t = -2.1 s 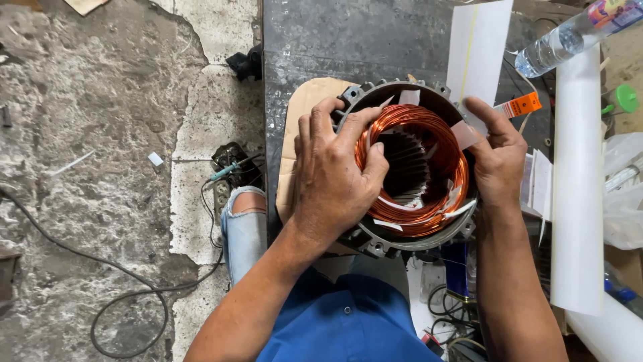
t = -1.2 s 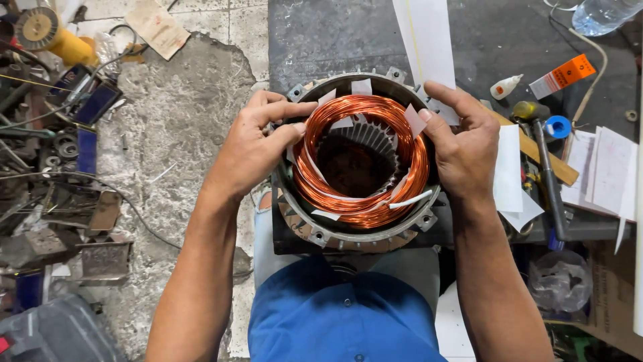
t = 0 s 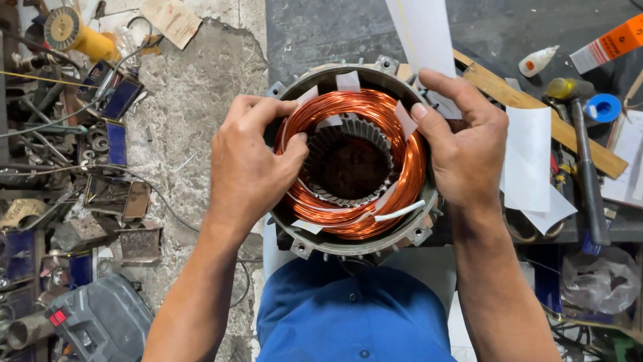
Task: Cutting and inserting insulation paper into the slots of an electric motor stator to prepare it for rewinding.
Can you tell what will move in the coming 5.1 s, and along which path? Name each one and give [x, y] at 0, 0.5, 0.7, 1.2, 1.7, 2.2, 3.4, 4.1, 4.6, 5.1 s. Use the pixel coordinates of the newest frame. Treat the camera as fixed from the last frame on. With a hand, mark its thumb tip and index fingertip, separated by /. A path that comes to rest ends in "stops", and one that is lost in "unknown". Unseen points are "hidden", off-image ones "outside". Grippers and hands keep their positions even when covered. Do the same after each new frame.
motor stator with copper windings: [351, 161] [345, 161] [344, 161] [343, 163] [342, 165] [343, 164] [334, 171] [329, 156] stops
white insulation paper strip with yellow line: [422, 42] [416, 29] [416, 27] [413, 28] [412, 23] [409, 21] [369, 32] [434, 46] [429, 44] [424, 45]
left hand: [298, 134]/[296, 111] [291, 136]/[294, 107] [289, 137]/[295, 103] [286, 143]/[292, 106] [286, 144]/[291, 105] [287, 144]/[291, 106] [248, 146]/[264, 131] [364, 245]/[355, 193] [354, 235]/[354, 192] [351, 238]/[351, 192]
right hand: [418, 106]/[423, 74] [418, 106]/[419, 75] [417, 107]/[421, 73] [415, 107]/[419, 75] [415, 108]/[420, 75] [414, 109]/[420, 77] [409, 101]/[396, 79] [422, 147]/[433, 100] [413, 145]/[432, 99] [409, 144]/[426, 99]

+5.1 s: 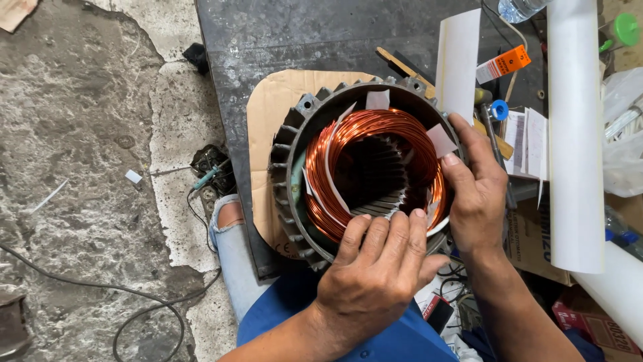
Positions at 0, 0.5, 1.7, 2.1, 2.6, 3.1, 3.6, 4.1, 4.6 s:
motor stator with copper windings: [366, 177] [381, 179] [388, 180] [380, 180] [373, 181] [366, 181] [379, 184] [394, 178] [403, 172]
white insulation paper strip with yellow line: [457, 68] [471, 70] [478, 74] [474, 74] [470, 73] [466, 73] [474, 70] stops
left hand: [451, 258]/[420, 212] [464, 258]/[429, 214] [474, 266]/[446, 216] [467, 266]/[438, 218] [460, 265]/[433, 216] [454, 268]/[426, 216] [390, 162]/[406, 119] [353, 134]/[377, 115] [358, 140]/[382, 106]
right hand: [451, 158]/[450, 115] [463, 158]/[460, 118] [468, 160]/[466, 121] [464, 162]/[461, 121] [461, 160]/[457, 120] [457, 159]/[456, 121] [462, 158]/[461, 117] [475, 153]/[470, 114] [473, 150]/[470, 115]

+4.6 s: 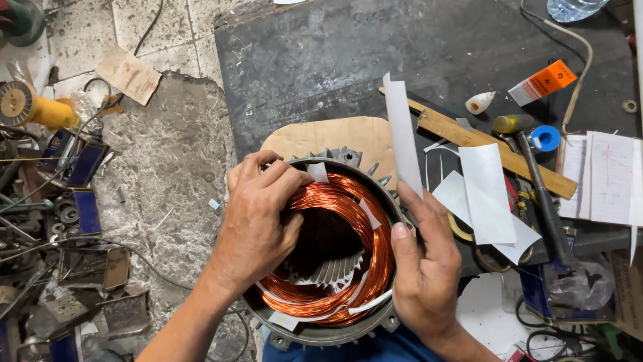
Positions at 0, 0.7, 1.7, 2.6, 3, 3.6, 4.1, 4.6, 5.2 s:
motor stator with copper windings: [323, 248] [314, 253] [315, 247] [319, 246] [309, 252] [309, 257] [314, 258] [309, 257] [317, 251]
white insulation paper strip with yellow line: [403, 137] [388, 150] [378, 148] [382, 153] [382, 154] [391, 161] [414, 173] [471, 230] [354, 242]
left hand: [291, 214]/[309, 182] [282, 218]/[305, 195] [280, 206]/[309, 195] [286, 207]/[315, 191] [314, 179]/[289, 203] [305, 180]/[293, 219] [307, 177]/[279, 214] [308, 188]/[273, 212] [321, 200]/[317, 192]
right hand: [401, 227]/[404, 186] [389, 239]/[394, 194] [382, 234]/[390, 192] [387, 234]/[388, 195] [388, 236]/[387, 196] [392, 242]/[395, 200] [413, 248]/[413, 204] [493, 260]/[516, 240] [348, 213]/[377, 201]

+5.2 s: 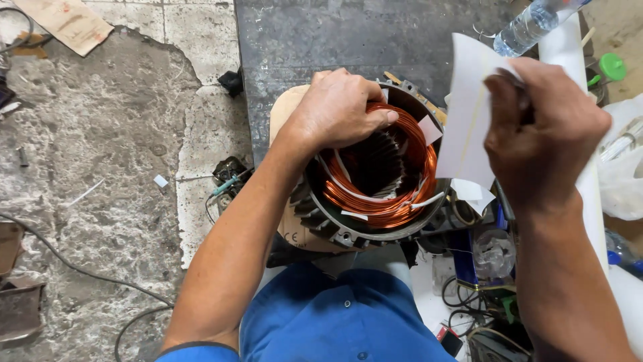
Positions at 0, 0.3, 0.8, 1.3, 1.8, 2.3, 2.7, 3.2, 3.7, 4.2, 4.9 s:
motor stator with copper windings: [374, 167] [369, 168] [374, 162] [376, 163] [377, 163] [377, 164] [381, 162] [376, 164] [374, 166] [369, 168] [356, 169]
white insulation paper strip with yellow line: [472, 111] [413, 134] [502, 138] [531, 150] [477, 176] [535, 168] [522, 167] [501, 149] [534, 117] [489, 69] [404, 76]
left hand: [397, 113]/[380, 115] [393, 112]/[372, 115] [400, 118]/[380, 108] [400, 117]/[387, 103] [397, 124]/[388, 101] [395, 125]/[388, 101] [394, 124]/[391, 102] [382, 128]/[387, 104] [386, 127]/[385, 105] [362, 126]/[341, 125] [339, 136]/[326, 132]
right hand: [493, 71]/[500, 75] [410, 110]/[419, 83] [515, 101]/[521, 88] [548, 142]/[570, 119] [486, 159]/[487, 157] [535, 177]/[525, 188] [508, 183]/[521, 176] [502, 169]/[502, 168] [484, 164]/[511, 151] [471, 120]/[486, 109] [428, 123]/[434, 127]

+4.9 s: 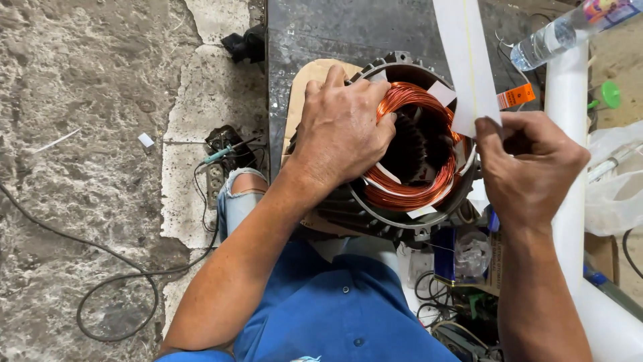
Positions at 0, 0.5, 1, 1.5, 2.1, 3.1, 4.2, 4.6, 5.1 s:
motor stator with copper windings: [398, 151] [396, 156] [403, 152] [413, 154] [418, 150] [422, 149] [396, 133] [407, 111] [414, 146]
white insulation paper strip with yellow line: [467, 62] [424, 87] [431, 84] [445, 73] [422, 84] [446, 74] [429, 167] [414, 126] [433, 74]
left hand: [390, 114]/[374, 108] [389, 116]/[377, 104] [395, 116]/[388, 95] [384, 124]/[389, 85] [389, 124]/[383, 114] [396, 120]/[401, 93] [382, 102]/[389, 81] [406, 87]/[391, 87] [395, 113]/[400, 75]
right hand: [482, 115]/[487, 119] [480, 128]/[470, 132] [470, 122]/[472, 127] [475, 114]/[474, 114] [458, 108]/[465, 108] [477, 104]/[474, 106] [485, 194]/[459, 169] [466, 142]/[461, 119] [465, 96]/[466, 97]

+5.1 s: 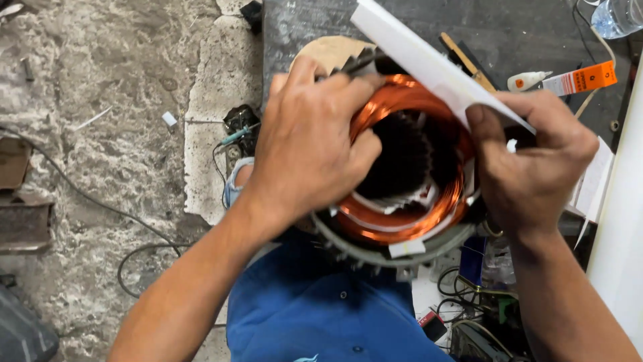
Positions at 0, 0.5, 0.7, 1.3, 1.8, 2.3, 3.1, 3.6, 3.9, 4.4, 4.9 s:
motor stator with copper windings: [397, 166] [396, 170] [394, 166] [393, 168] [395, 167] [415, 172] [412, 158] [399, 151] [395, 148] [410, 156] [413, 168]
white insulation paper strip with yellow line: [434, 68] [439, 69] [451, 59] [495, 32] [486, 34] outside [549, 11] [534, 25] [528, 32] [533, 55] [549, 69]
left hand: [366, 128]/[381, 73] [355, 121]/[395, 66] [353, 123]/[400, 66] [349, 126]/[409, 76] [350, 129]/[406, 76] [363, 145]/[415, 86] [368, 132]/[410, 71] [360, 128]/[404, 61] [362, 131]/[402, 63] [365, 130]/[406, 66] [365, 139]/[411, 77]
right hand: [476, 100]/[480, 101] [476, 105]/[479, 101] [480, 101]/[485, 102] [516, 96]/[516, 113] [517, 98]/[512, 116] [603, 98]/[571, 90] [567, 93]/[557, 87] [557, 85]/[549, 90] [546, 85]/[543, 95] [550, 90]/[544, 89] [566, 103]/[558, 89]

